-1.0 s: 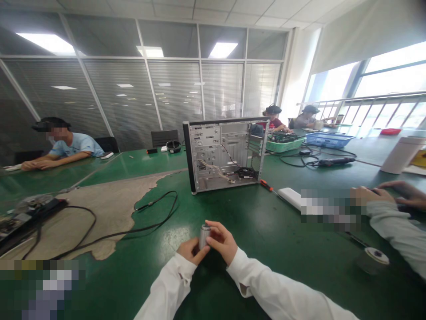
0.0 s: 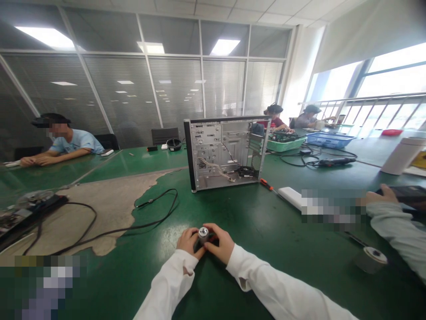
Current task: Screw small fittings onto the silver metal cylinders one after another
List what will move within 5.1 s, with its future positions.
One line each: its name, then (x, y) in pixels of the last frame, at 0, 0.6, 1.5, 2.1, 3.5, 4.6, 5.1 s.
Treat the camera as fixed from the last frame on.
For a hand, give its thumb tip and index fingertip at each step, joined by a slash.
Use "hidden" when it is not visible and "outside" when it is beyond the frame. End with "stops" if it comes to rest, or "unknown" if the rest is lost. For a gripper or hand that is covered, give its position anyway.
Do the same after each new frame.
silver metal cylinder: (204, 236) (203, 237) (204, 236) (204, 235) (204, 235) (355, 280) (359, 268)
right hand: (208, 245)/(203, 227) (207, 232)/(200, 228) (224, 232)/(215, 218) (230, 225)/(220, 222) (221, 228)/(215, 219) (347, 288)/(348, 261) unknown

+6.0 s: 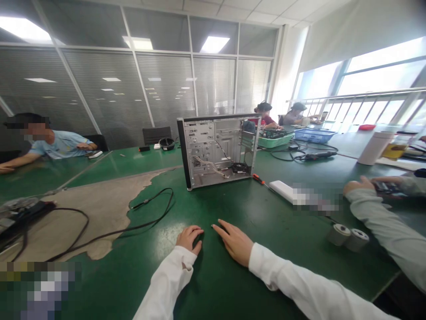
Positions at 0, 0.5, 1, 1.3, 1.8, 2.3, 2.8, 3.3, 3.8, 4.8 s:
silver metal cylinder: (339, 234) (339, 234) (339, 234) (339, 234) (339, 234) (339, 234) (338, 233) (267, 223) (201, 230) (201, 229)
left hand: (199, 243)/(203, 233) (199, 243)/(203, 233) (199, 243)/(203, 233) (198, 243)/(203, 234) (199, 243)/(203, 233) (199, 243)/(203, 233) (198, 243)/(202, 233) (198, 242)/(202, 232) (187, 241)/(191, 225) (191, 240)/(195, 229)
right hand: (227, 241)/(215, 228) (237, 238)/(230, 239) (361, 231)/(362, 226) (356, 234)/(354, 226) (360, 235)/(361, 229) unknown

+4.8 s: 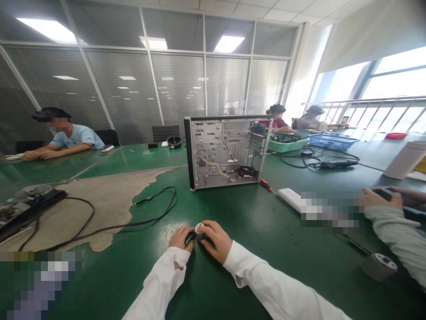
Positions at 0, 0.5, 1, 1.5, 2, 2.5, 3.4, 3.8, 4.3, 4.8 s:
left hand: (190, 242)/(195, 230) (189, 242)/(195, 230) (195, 245)/(197, 233) (200, 241)/(197, 239) (198, 238)/(196, 226) (190, 231)/(185, 223) (200, 241)/(196, 236) (201, 243)/(197, 231) (201, 247)/(196, 232) (195, 244)/(194, 228)
right hand: (206, 243)/(198, 229) (202, 241)/(198, 229) (203, 229)/(207, 220) (207, 222)/(207, 226) (206, 223)/(206, 227) (205, 236)/(202, 226) (203, 237)/(200, 220) (202, 241)/(199, 221) (210, 242)/(200, 228) (207, 237)/(204, 225)

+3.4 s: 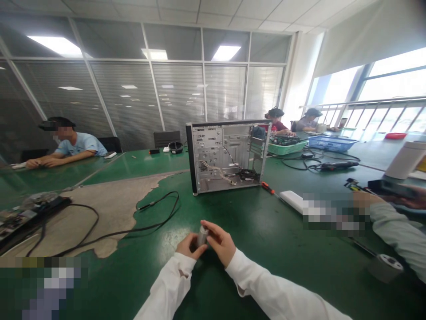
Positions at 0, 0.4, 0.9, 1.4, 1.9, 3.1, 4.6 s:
left hand: (205, 245)/(200, 241) (206, 247)/(201, 235) (205, 252)/(200, 236) (199, 248)/(198, 232) (204, 247)/(201, 235) stops
right hand: (207, 240)/(204, 224) (207, 245)/(203, 224) (214, 246)/(204, 232) (211, 241)/(208, 229) (206, 238)/(202, 231) (230, 229)/(220, 220) (224, 234)/(216, 230)

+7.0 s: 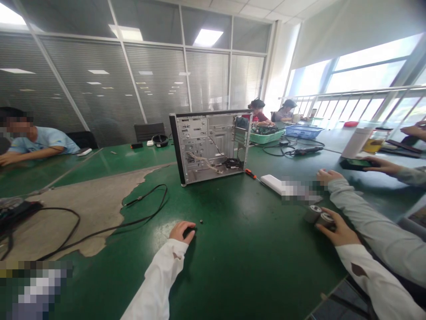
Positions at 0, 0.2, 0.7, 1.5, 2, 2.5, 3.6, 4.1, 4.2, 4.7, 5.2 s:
small dark fitting: (201, 221) (201, 221) (246, 219) (328, 214) hidden hidden (323, 214) hidden hidden hidden hidden
left hand: (194, 231)/(195, 227) (193, 231)/(196, 227) (193, 230)/(195, 226) (193, 230)/(195, 226) (193, 228)/(195, 225) (193, 230)/(195, 226) (193, 229)/(194, 226) (192, 230)/(195, 226) (192, 230)/(194, 226) (192, 230)/(194, 226) (182, 235)/(186, 218)
right hand: (323, 224)/(327, 210) (307, 229)/(311, 213) (205, 225)/(198, 222) (329, 215)/(330, 210) (327, 211)/(330, 211) (328, 212)/(329, 211) (324, 218)/(327, 215) (306, 209)/(307, 201) (307, 208)/(308, 202) (270, 201)/(269, 191) (188, 231)/(181, 212)

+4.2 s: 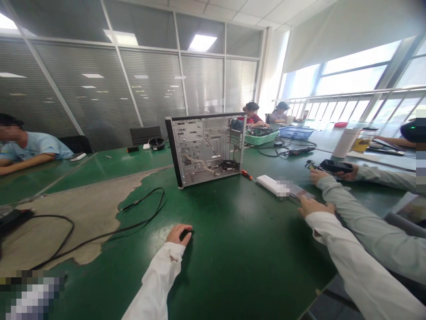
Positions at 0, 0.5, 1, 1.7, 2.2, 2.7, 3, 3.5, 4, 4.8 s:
left hand: (189, 232)/(191, 229) (189, 233)/(191, 229) (180, 238)/(182, 221) (182, 240)/(187, 228) (190, 240)/(188, 228) (192, 241)/(190, 230) (189, 232)/(190, 232) (192, 234)/(193, 220) (185, 227)/(178, 218) (188, 228)/(181, 230)
right hand: (300, 206)/(301, 201) (265, 201)/(263, 191) (185, 234)/(178, 215) (199, 232)/(195, 213) (195, 232)/(188, 220) (193, 226)/(194, 214) (196, 216)/(194, 217) (194, 217)/(193, 222) (198, 221)/(194, 221) (197, 227)/(193, 213)

